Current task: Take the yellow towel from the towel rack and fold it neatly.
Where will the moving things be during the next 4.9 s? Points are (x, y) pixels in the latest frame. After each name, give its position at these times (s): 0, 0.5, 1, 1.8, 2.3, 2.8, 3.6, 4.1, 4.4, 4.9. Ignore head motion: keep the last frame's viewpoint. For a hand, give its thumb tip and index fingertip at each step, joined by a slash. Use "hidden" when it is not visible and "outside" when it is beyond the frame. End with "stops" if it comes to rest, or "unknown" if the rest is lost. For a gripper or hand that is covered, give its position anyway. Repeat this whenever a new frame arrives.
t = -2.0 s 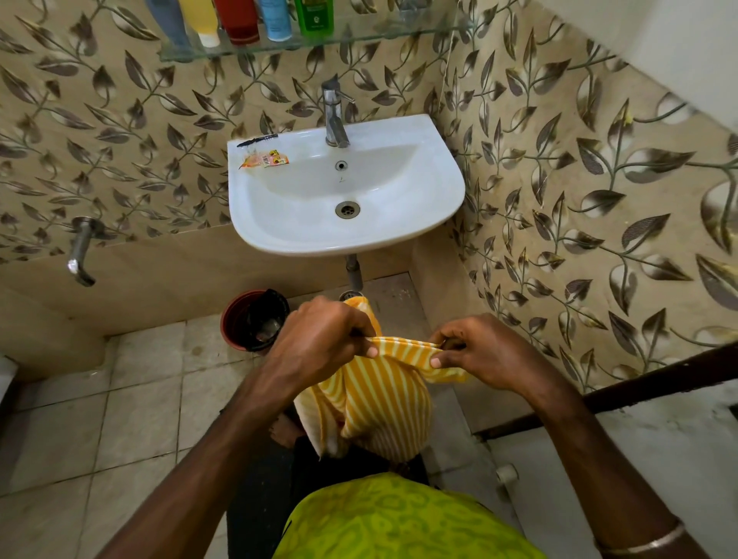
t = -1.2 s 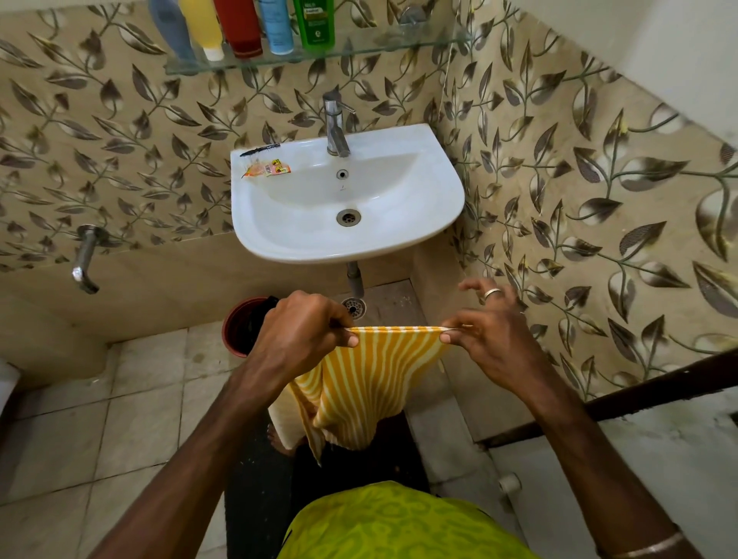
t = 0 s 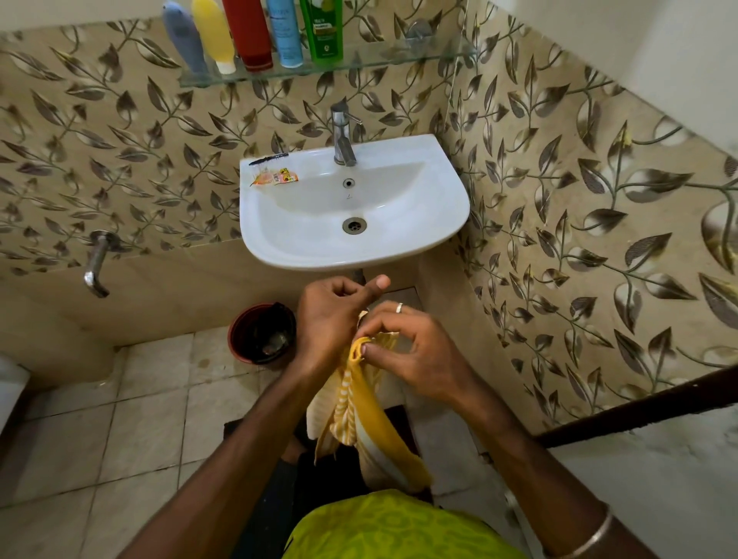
yellow and white striped towel: (363, 409) (384, 388) (389, 381) (369, 395) (362, 358) (348, 331) (364, 335) (370, 330) (368, 341) (367, 353)
left hand: (392, 277)/(369, 307) (365, 307)/(368, 292) (386, 313)/(383, 294) (361, 322)/(380, 306) (319, 276)/(335, 249) (282, 248)/(291, 219) (252, 271)/(258, 255) (250, 260)/(259, 248) (250, 254)/(254, 240) (264, 261)/(269, 246)
right hand: (362, 347)/(356, 340) (381, 320)/(381, 319) (387, 313)/(394, 317) (380, 354)/(373, 324) (393, 355)/(390, 337) (432, 358)/(417, 321) (469, 276)/(473, 262) (465, 286)/(466, 277) (463, 321)/(411, 273) (450, 338)/(381, 286)

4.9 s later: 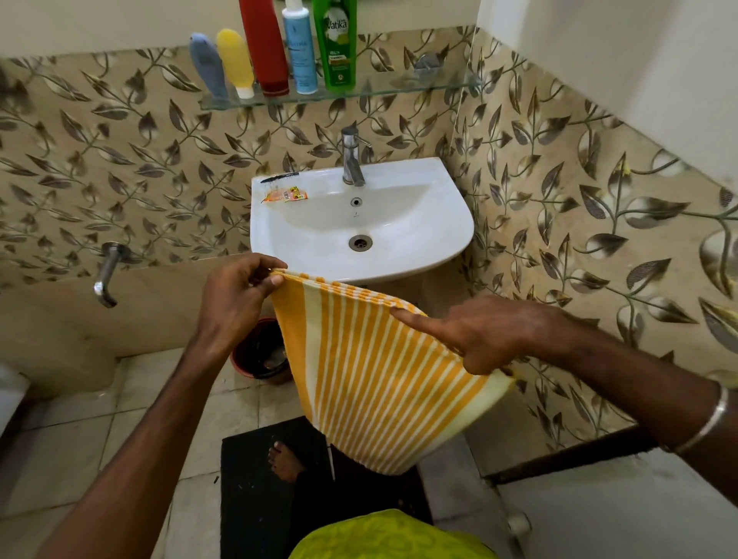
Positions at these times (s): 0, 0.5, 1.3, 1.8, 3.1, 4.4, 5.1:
yellow and white striped towel: (375, 369) (380, 339) (398, 368) (392, 351) (356, 320) (346, 315) (353, 322)
left hand: (277, 276)/(282, 262) (339, 319)/(340, 300) (415, 319)/(399, 292) (377, 291)/(379, 264) (340, 229)/(343, 217) (303, 267)/(335, 239) (339, 273)/(347, 236)
right hand: (457, 356)/(390, 304) (403, 332)/(406, 244) (413, 290)/(414, 262) (422, 286)/(439, 228) (420, 270)/(404, 257) (410, 240)/(386, 233) (446, 230)/(414, 232)

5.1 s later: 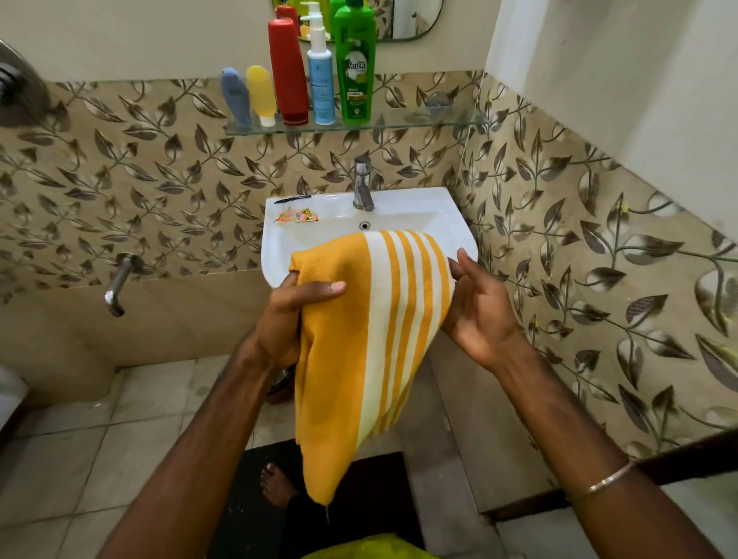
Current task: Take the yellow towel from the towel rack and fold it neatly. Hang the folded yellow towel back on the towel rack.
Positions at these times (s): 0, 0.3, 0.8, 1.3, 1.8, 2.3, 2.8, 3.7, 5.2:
yellow and white striped towel: (360, 340) (352, 324) (349, 323) (351, 322) (351, 322) (348, 330) (358, 309) (410, 273) outside
left hand: (351, 292)/(358, 258) (326, 268)/(338, 237) (330, 267)/(325, 235) (334, 266)/(328, 238) (338, 277)/(333, 244) (327, 259)/(329, 235) (331, 275)/(333, 234) (357, 225)/(348, 210) outside
right hand: (451, 256)/(421, 257) (429, 286)/(426, 276) (410, 292)/(401, 279) (405, 294)/(406, 272) (402, 281)/(408, 262) (433, 267)/(417, 259) (421, 251)/(406, 237) (460, 219)/(460, 200) outside

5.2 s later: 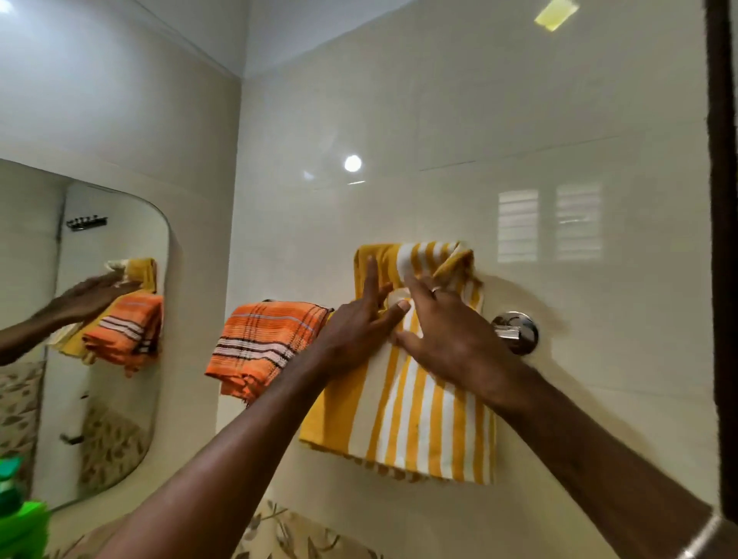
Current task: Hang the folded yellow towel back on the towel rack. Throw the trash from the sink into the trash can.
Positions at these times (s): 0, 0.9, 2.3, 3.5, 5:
left hand: (406, 304)/(380, 256) (380, 365)/(343, 337) (361, 401)/(328, 389) unknown
right hand: (392, 328)/(403, 261) (381, 304)/(410, 318) (436, 392)/(440, 387) outside unknown

